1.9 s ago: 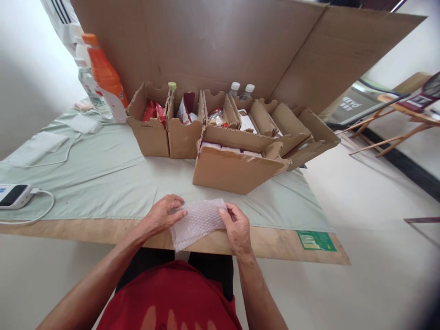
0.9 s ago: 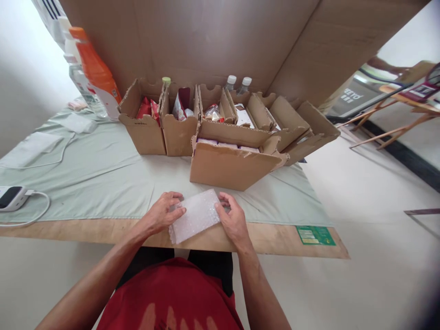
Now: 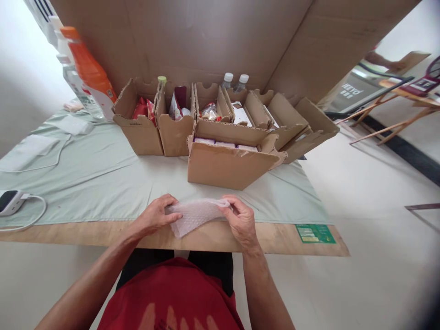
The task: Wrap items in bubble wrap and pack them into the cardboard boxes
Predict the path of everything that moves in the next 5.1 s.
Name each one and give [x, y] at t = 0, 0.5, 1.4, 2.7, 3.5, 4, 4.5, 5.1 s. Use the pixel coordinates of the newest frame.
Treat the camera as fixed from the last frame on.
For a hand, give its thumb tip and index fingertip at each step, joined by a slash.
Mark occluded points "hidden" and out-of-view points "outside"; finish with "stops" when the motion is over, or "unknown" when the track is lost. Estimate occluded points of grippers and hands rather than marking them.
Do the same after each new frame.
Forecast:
long bubble wrap sheet: [197, 214] [199, 210] [244, 133] [234, 142] [208, 178] [227, 169] [212, 165] [46, 159]
open cardboard box: [230, 159] [230, 159] [230, 159] [238, 154] [207, 187] [232, 182] [217, 180] [47, 173]
left hand: [181, 213]/[177, 212] [179, 209]/[180, 211] [213, 131]/[209, 139] unknown
right hand: [220, 204]/[219, 204] [225, 202]/[223, 202] [269, 133]/[272, 141] [282, 135]/[272, 139] [241, 203]/[261, 171] unknown

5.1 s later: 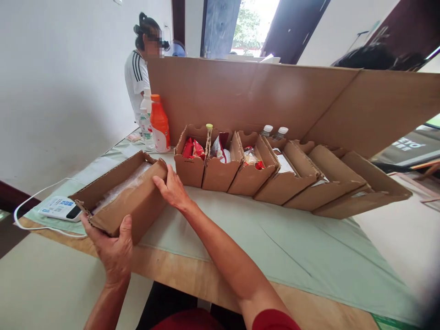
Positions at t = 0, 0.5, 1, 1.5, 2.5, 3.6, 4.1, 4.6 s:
long bubble wrap sheet: [124, 186] [154, 150] [166, 146] stops
open cardboard box: [125, 199] [153, 160] stops
left hand: [133, 214]/[83, 209] [164, 171]/[135, 166] [180, 196]/[170, 189] [206, 215]/[199, 202] [239, 230]/[238, 225] [239, 231]/[239, 227] [239, 231]/[240, 227] [256, 243]/[247, 220]
right hand: [153, 178]/[165, 164] [177, 211]/[175, 202] [178, 212]/[172, 205] [224, 297]/[215, 290] [338, 195]/[339, 189] [331, 181]/[331, 184] [323, 168]/[323, 166] [394, 198]/[384, 197]

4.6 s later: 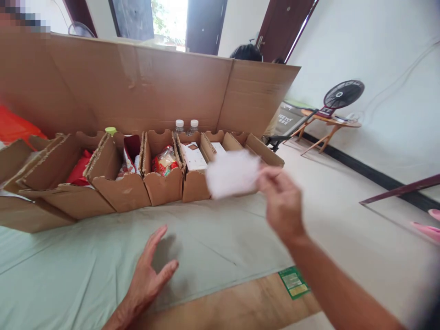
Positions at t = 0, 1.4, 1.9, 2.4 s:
small bubble wrap sheet: [232, 175] [114, 261] [117, 260] [126, 266]
left hand: [172, 258]/[166, 230] [93, 257]/[85, 244] [93, 257]/[92, 246] [92, 267]/[98, 243]

